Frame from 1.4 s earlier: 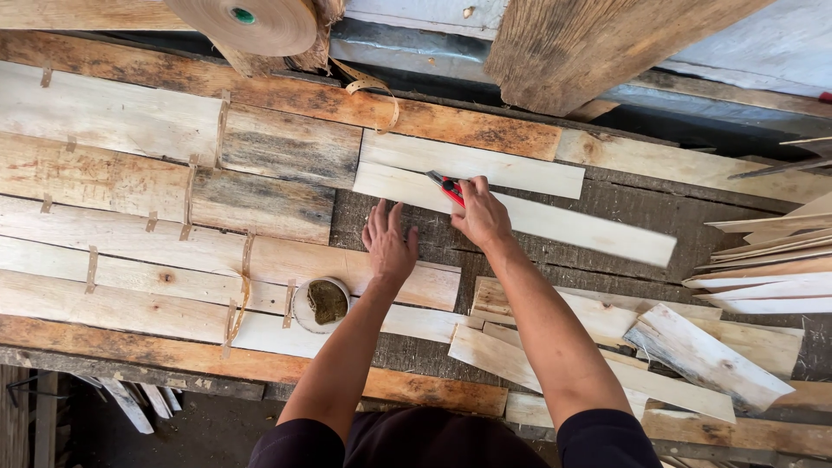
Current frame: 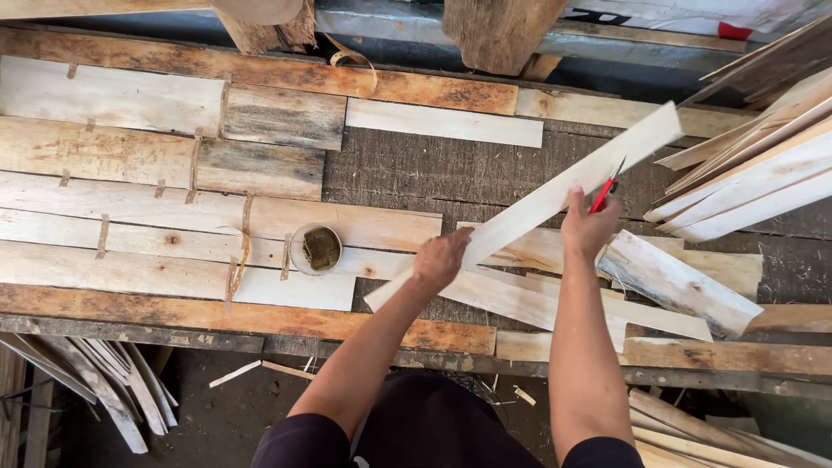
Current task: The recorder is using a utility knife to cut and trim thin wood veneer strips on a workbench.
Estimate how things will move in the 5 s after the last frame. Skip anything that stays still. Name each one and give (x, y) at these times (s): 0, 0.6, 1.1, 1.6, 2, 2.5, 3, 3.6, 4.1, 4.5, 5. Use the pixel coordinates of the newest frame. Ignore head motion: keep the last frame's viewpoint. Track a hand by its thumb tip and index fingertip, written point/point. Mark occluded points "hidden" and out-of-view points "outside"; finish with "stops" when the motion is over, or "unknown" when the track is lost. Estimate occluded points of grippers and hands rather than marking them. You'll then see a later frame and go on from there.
red utility knife: (605, 191) (494, 215) (494, 214) (493, 192) (469, 171) (448, 181) (447, 163) stops
long white veneer strip: (526, 212) (486, 232) (501, 210) (498, 202) (480, 181) (480, 179) (478, 162) stops
left hand: (468, 239)/(470, 229) (460, 233)/(447, 225) (435, 221)/(435, 200) (430, 206)/(424, 172) (400, 206)/(411, 177) (398, 202)/(406, 176) (402, 184)/(405, 158) stops
right hand: (576, 188)/(598, 199) (470, 246)/(499, 217) (494, 216)/(505, 210) (495, 198)/(501, 192) (468, 181)/(476, 166) (453, 198)/(455, 168) (451, 180)/(454, 151) stops

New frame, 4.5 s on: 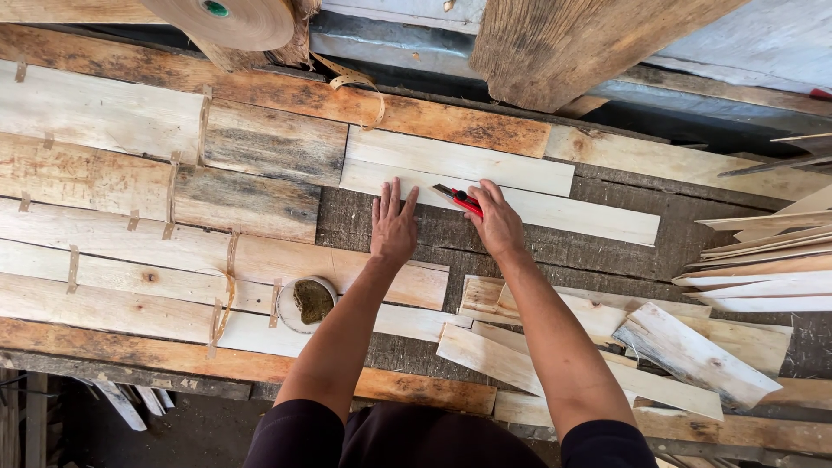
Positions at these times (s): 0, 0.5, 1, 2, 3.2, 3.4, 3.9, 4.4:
red utility knife: (463, 200) (464, 201) (467, 205) (506, 209) (509, 210) (509, 210) (513, 220) (551, 276)
left hand: (411, 217)/(414, 184) (410, 217)/(415, 185) (415, 218)/(415, 186) (414, 217)/(415, 187) (414, 218)/(414, 186) (419, 218)/(415, 188) (431, 236)/(423, 207) (429, 284)/(425, 261)
right hand: (464, 217)/(472, 191) (465, 216)/(471, 191) (470, 219)/(475, 195) (505, 222)/(514, 208) (509, 224)/(516, 209) (511, 225)/(516, 209) (513, 231)/(521, 219) (543, 278)/(555, 284)

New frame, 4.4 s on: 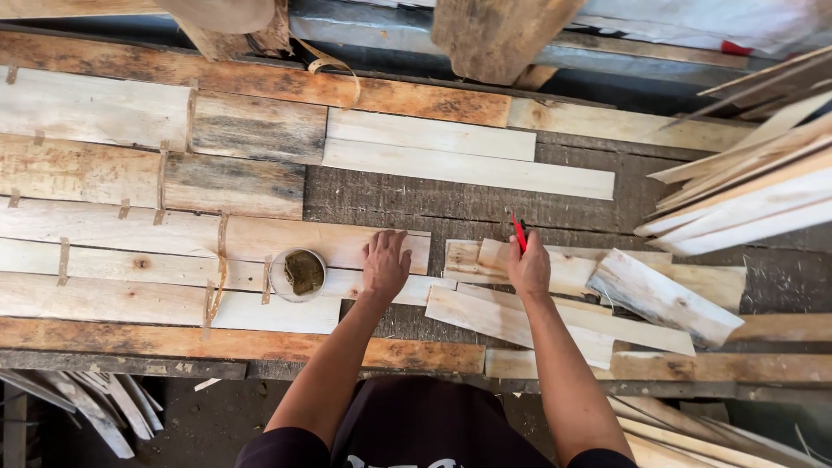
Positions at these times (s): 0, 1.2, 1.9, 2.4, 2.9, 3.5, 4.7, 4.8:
red utility knife: (519, 234) (586, 275) (601, 246) (560, 253) (574, 273) (520, 253) (495, 245) (482, 256)
wide grey-stained veneer piece with knot: (664, 298) (681, 301) (661, 295) (572, 275) (499, 254) (463, 242) (460, 240) (448, 259)
left hand: (408, 252)/(403, 231) (522, 290)/(517, 281) (537, 281)/(526, 268) (483, 263)/(485, 262) (418, 248)/(425, 253) (384, 247)/(378, 232) (398, 254)/(410, 252) (411, 250)/(421, 246)
right hand: (512, 236)/(524, 242) (581, 285)/(595, 273) (607, 261)/(613, 248) (554, 253)/(556, 251) (554, 268)/(558, 273) (507, 261)/(508, 257) (480, 254)/(479, 250) (469, 267)/(470, 253)

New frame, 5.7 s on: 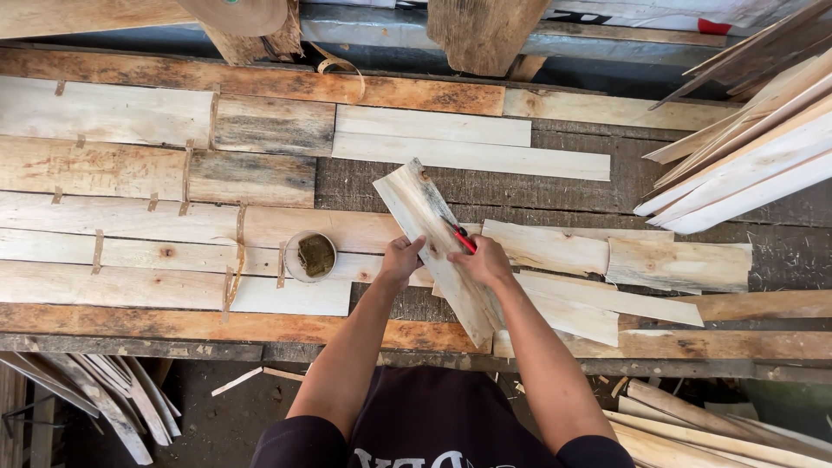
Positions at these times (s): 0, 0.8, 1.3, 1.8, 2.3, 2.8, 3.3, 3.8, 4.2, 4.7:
red utility knife: (464, 239) (459, 241) (455, 227) (492, 212) (507, 196) (503, 183) (520, 188) (509, 185) (505, 180) (504, 180)
wide grey-stained veneer piece with knot: (441, 254) (434, 258) (436, 254) (405, 216) (401, 200) (402, 194) (411, 192) (409, 198) (406, 195) (404, 193)
left hand: (422, 235)/(430, 240) (426, 236)/(429, 236) (432, 235)/(432, 241) (386, 215)/(388, 213) (385, 203)/(384, 205) (384, 204)/(380, 228) (356, 201)/(373, 198) (374, 209)/(384, 228) (385, 209)/(370, 190) (386, 205)/(373, 177)
right hand: (446, 257)/(464, 259) (443, 257)/(449, 256) (438, 237)/(448, 238) (482, 214)/(494, 219) (489, 206)/(491, 208) (487, 196)/(490, 198) (507, 188)/(508, 188) (494, 196)/(497, 194) (491, 193)/(494, 191) (488, 191)/(493, 188)

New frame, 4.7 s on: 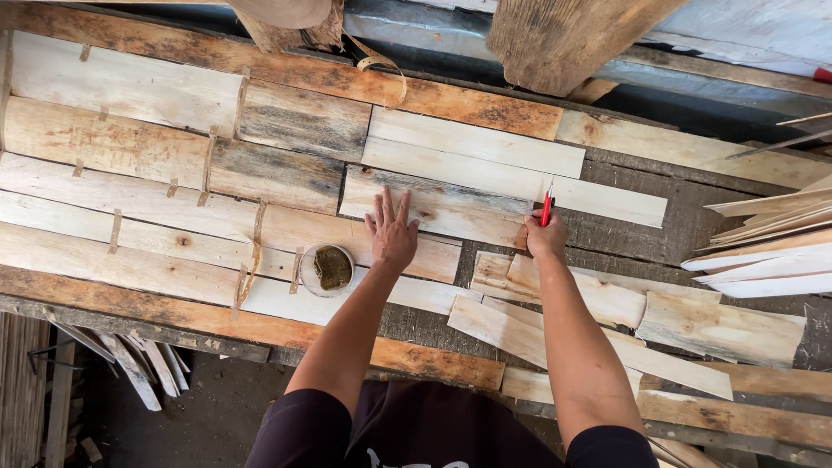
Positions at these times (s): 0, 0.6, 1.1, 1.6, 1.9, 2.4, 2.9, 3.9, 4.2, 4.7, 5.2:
red utility knife: (546, 208) (538, 211) (537, 211) (537, 212) (544, 211) (612, 226) (598, 297) (590, 313) (633, 312) (697, 315) (654, 303)
wide grey-stained veneer piece with knot: (435, 208) (434, 207) (432, 207) (431, 208) (435, 208) (483, 203) (466, 280) (541, 340) (597, 342) (691, 339) (750, 348)
wide yellowish veneer piece: (720, 328) (720, 328) (720, 328) (720, 328) (720, 328) (720, 328) (720, 328) (720, 328) (720, 328) outside outside
left hand: (416, 221)/(405, 189) (418, 219)/(408, 188) (421, 219)/(409, 188) (421, 221)/(409, 189) (420, 219)/(408, 187) (461, 210)/(446, 171) (459, 254)/(437, 247) (542, 332)/(522, 299) (595, 329)/(560, 310) (616, 303)/(600, 282) (594, 337)/(593, 324)
right hand: (526, 216)/(533, 214) (522, 219)/(529, 217) (522, 220)/(528, 216) (521, 221)/(527, 217) (528, 217)/(531, 218) (587, 230)/(589, 231) (577, 296)/(575, 295) (590, 330)/(593, 327) (641, 333)/(638, 325) (694, 332)/(696, 323) (638, 322)/(672, 290)

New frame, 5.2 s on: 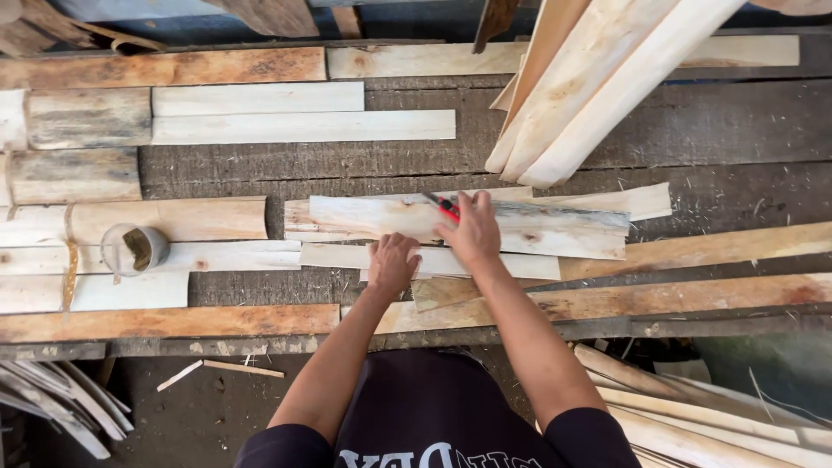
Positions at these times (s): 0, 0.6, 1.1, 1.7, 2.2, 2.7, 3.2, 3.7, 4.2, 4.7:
red utility knife: (446, 208) (465, 219) (445, 222) (433, 209) (421, 232) (420, 254) (420, 225) (488, 212) (461, 212) (431, 216)
wide grey-stained veneer piece with knot: (533, 227) (600, 271) stops
wide pale veneer piece: (429, 272) (429, 272) (429, 272) (372, 282) (354, 270) stops
short cream veneer piece: (390, 214) (395, 216) (391, 237) (542, 256) stops
tan veneer strip with speckled end: (302, 217) (302, 217) (302, 217) (424, 215) (430, 231) (425, 249) (448, 229) (509, 234) (561, 254) (561, 254)
long cream veneer strip: hidden hidden hidden hidden (397, 236) (397, 236) (397, 236) (397, 236) (427, 200) (424, 207)
left hand: (418, 258)/(417, 247) (404, 269)/(393, 244) (381, 244)/(371, 234) (378, 262)/(369, 277) (364, 247)/(352, 224) (367, 258)/(369, 250) (368, 232)/(365, 230) (400, 241)/(362, 199) (422, 239)/(422, 233) (388, 231)/(381, 206)
right hand: (436, 230)/(459, 192) (461, 231)/(471, 202) (445, 243)/(457, 222) (434, 221)/(440, 199) (435, 239)/(438, 225) (430, 262)/(431, 255) (431, 234)/(436, 225) (473, 216)/(501, 226) (459, 220)/(474, 218) (436, 232)/(444, 216)

